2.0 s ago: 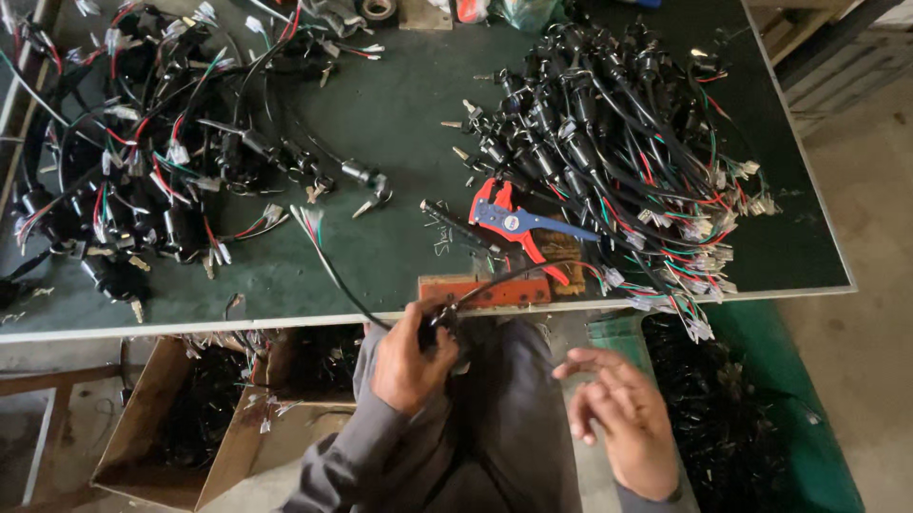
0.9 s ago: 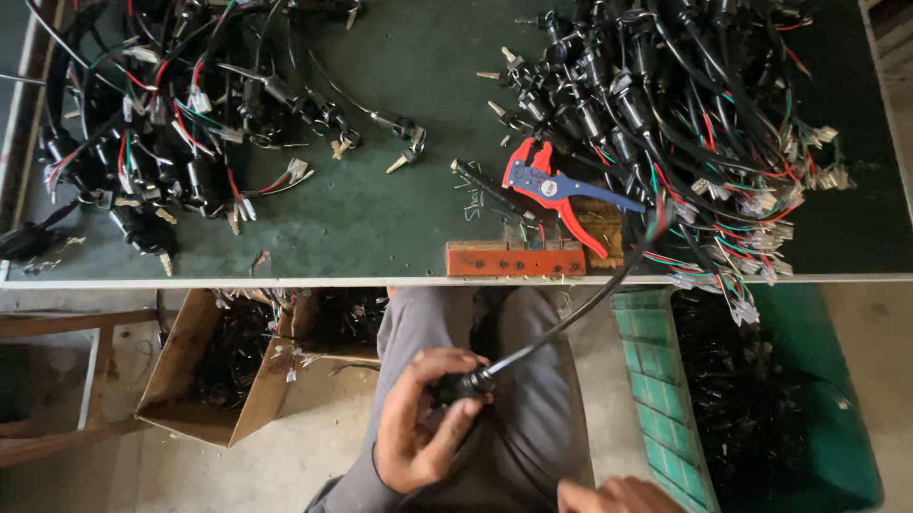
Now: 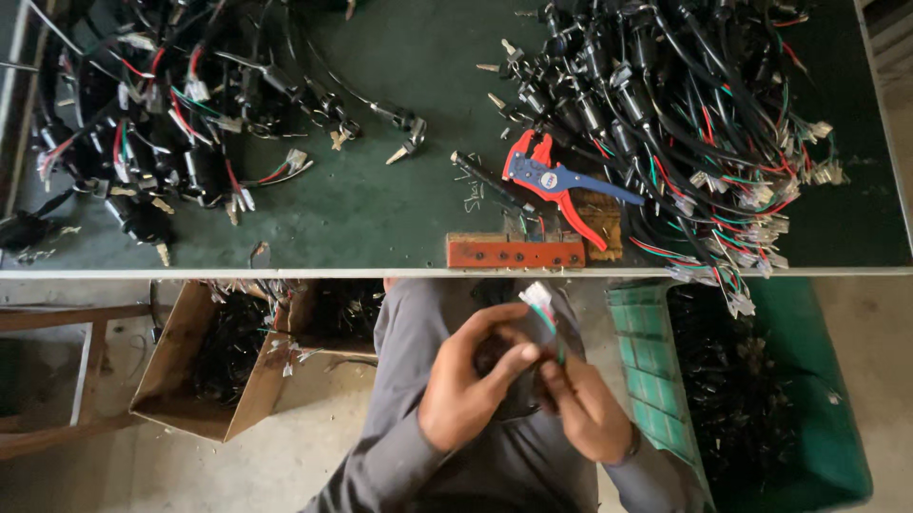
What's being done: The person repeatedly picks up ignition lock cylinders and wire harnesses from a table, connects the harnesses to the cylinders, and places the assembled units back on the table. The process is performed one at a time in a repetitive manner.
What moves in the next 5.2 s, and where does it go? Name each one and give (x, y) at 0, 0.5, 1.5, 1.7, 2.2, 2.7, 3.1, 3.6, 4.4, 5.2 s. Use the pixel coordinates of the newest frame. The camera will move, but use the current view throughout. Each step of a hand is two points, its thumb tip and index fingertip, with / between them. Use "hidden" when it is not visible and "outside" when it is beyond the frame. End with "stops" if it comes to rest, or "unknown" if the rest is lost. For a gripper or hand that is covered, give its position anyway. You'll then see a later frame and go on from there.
black ignition lock with keys and wire harness: (499, 356) (491, 352) (495, 361) (489, 359) (488, 358) (491, 342) (484, 332) (483, 317) (478, 306) (493, 311)
left hand: (528, 350)/(524, 334) (524, 341)/(516, 339) (526, 357)/(518, 345) (521, 350)/(519, 338) (521, 351)/(522, 347) (522, 331)/(520, 319) (514, 322)/(515, 321) (511, 304)/(511, 294) (504, 287)/(505, 292) (526, 289)/(522, 312)
right hand: (548, 368)/(532, 378) (614, 314)/(602, 331) (543, 366)/(543, 348) (542, 371)/(539, 359) (538, 365)/(528, 361) (526, 335)/(519, 333) (524, 328)/(521, 328) (542, 292)/(552, 294) (543, 297)/(549, 287) (548, 291)/(555, 293)

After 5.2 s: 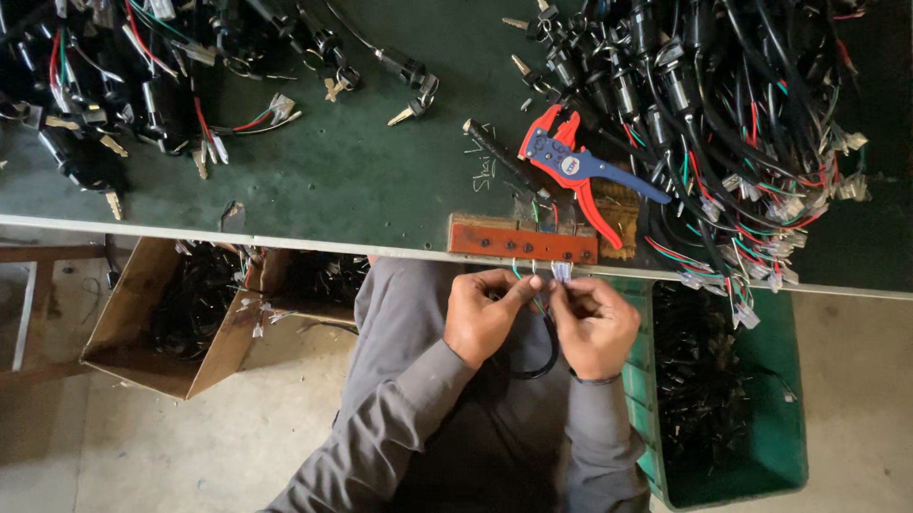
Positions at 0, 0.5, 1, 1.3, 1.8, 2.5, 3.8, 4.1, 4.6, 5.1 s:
black ignition lock with keys and wire harness: (498, 299) (500, 302) (495, 301) (495, 300) (497, 298) (492, 291) (523, 379) (525, 379) (520, 378) (509, 373)
left hand: (538, 280)/(530, 304) (534, 286)/(528, 301) (529, 284)/(525, 303) (530, 283)/(524, 301) (531, 281)/(524, 299) (522, 272)/(514, 287) (527, 404)/(544, 365) (526, 406)/(542, 372) (534, 410)/(548, 376) (530, 398)/(550, 370)
right hand: (559, 283)/(566, 286) (559, 282)/(565, 286) (590, 293)/(589, 283) (578, 275)/(574, 283) (581, 272)/(575, 276) (541, 285)/(528, 280) (562, 381)/(550, 373) (556, 391)/(554, 381) (548, 408)/(551, 388) (559, 406)/(548, 401)

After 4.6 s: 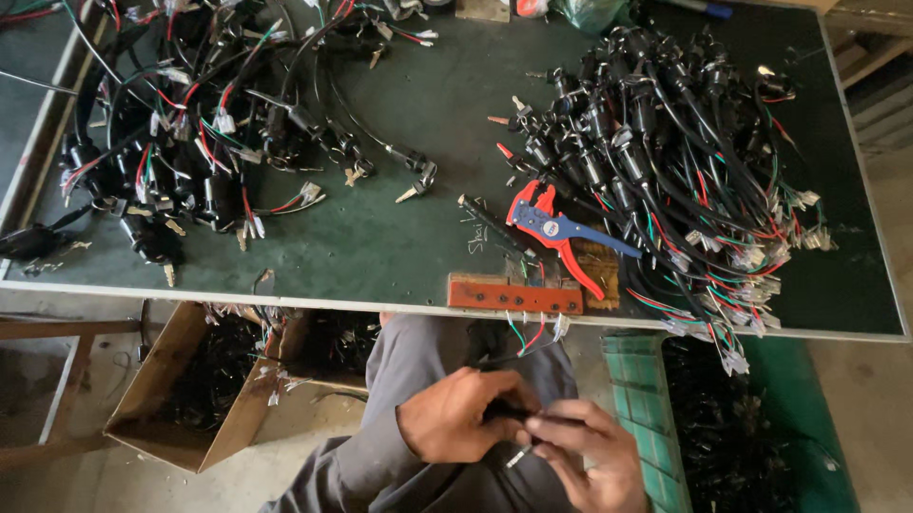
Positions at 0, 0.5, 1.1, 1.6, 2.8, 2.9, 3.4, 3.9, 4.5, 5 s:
black ignition lock with keys and wire harness: (506, 413) (496, 407) (492, 400) (501, 410) hidden hidden hidden hidden hidden hidden
black ignition lock with keys and wire harness: (412, 161) (412, 161) (412, 161) (412, 161) (413, 159) (411, 154) (498, 460) (505, 435) (485, 408) (461, 397)
left hand: (518, 438)/(529, 407) (513, 426)/(530, 401) (503, 420)/(519, 388) (514, 427)/(533, 395) (439, 156)/(411, 150) (426, 151)/(411, 147) (489, 462)/(523, 438) (524, 451)/(512, 430) (524, 416)/(516, 388) (503, 394)/(505, 383)
right hand: (537, 445)/(536, 422) (545, 440)/(531, 430) (584, 431)/(594, 410) (542, 427)/(548, 416) (600, 317)/(593, 312) (543, 372)/(541, 371) (647, 456)/(629, 405) (550, 504)/(548, 451) (503, 434)/(502, 413) (522, 409)/(522, 398)

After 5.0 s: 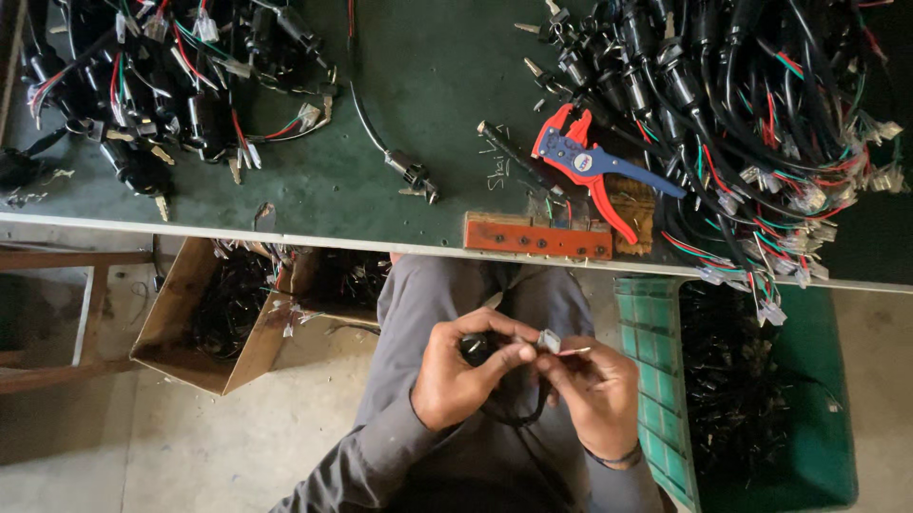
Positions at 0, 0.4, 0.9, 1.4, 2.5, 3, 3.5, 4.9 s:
black ignition lock with keys and wire harness: (481, 349) (485, 341) (489, 308) (496, 288) (504, 290) (500, 287) (500, 285) (507, 288)
left hand: (529, 350)/(531, 338) (533, 343)/(527, 341) (534, 306)/(534, 301) (532, 281)/(532, 280) (536, 278)/(540, 282) stops
right hand: (546, 362)/(546, 350) (539, 353)/(533, 356) (559, 298)/(561, 305) (551, 283)/(561, 294) (541, 292)/(545, 282) (561, 278)/(568, 283) (568, 260)/(579, 263) (548, 294)/(539, 295)

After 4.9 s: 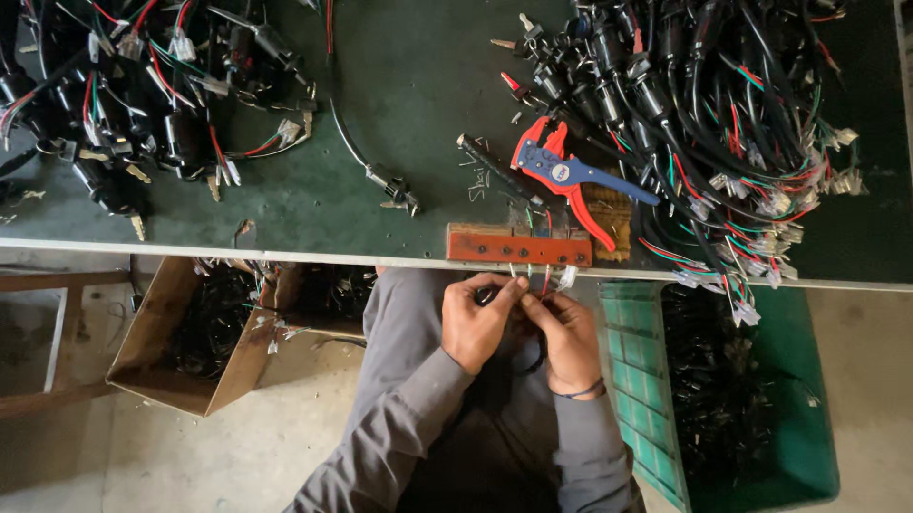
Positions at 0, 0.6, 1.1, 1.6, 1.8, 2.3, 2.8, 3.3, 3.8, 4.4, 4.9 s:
black ignition lock with keys and wire harness: (488, 296) (520, 375) (530, 365) (535, 364) (536, 362) (504, 342) (510, 359) (544, 377) (561, 367) (558, 366) (563, 377)
left hand: (519, 282)/(519, 288) (547, 419)/(548, 366) (537, 387)/(549, 354) (545, 390)/(554, 349) (553, 388)/(560, 343) (519, 362)/(532, 330) (520, 379)/(539, 352) (541, 394)/(562, 363) (529, 278)/(517, 285) (524, 276)/(515, 284) (556, 392)/(557, 366)
right hand: (528, 301)/(520, 302) (523, 292)/(517, 300) (568, 380)/(564, 355) (568, 384)/(568, 354) (589, 372)/(583, 354) (677, 404)/(661, 390) (564, 386)/(578, 382) (564, 383)/(570, 378) (592, 357)/(592, 363) (588, 356)/(589, 360) (567, 362)/(571, 370)

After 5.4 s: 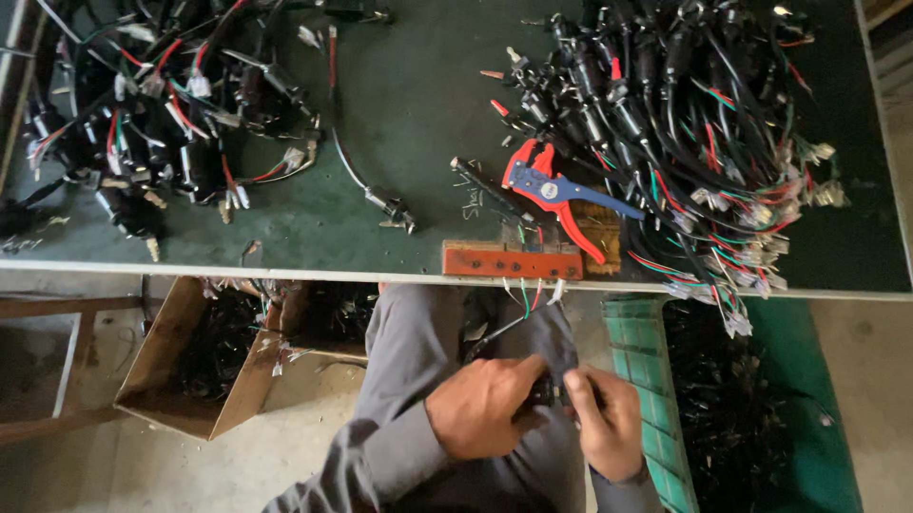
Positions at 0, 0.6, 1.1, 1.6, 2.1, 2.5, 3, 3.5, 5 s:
black ignition lock with keys and wire harness: (539, 390) (536, 386) (385, 363) hidden hidden hidden hidden hidden hidden
black ignition lock with keys and wire harness: (388, 205) (388, 205) (388, 205) (370, 219) (345, 235) (487, 410) (502, 448) (503, 439) (461, 362)
left hand: (545, 412)/(541, 372) (538, 392)/(524, 378) (428, 353)/(436, 373) (417, 206)/(368, 178) (353, 241)/(363, 219) (518, 415)/(527, 386) (525, 458)/(523, 405) (520, 432)/(520, 388) (499, 359)/(494, 347)
right hand: (568, 372)/(570, 397) (554, 369)/(554, 398) (502, 441)/(498, 432) (654, 213)/(677, 178) (618, 270)/(622, 244) (632, 315)/(596, 328) (589, 337)/(562, 365) (571, 343)/(547, 370) (520, 380)/(517, 363)

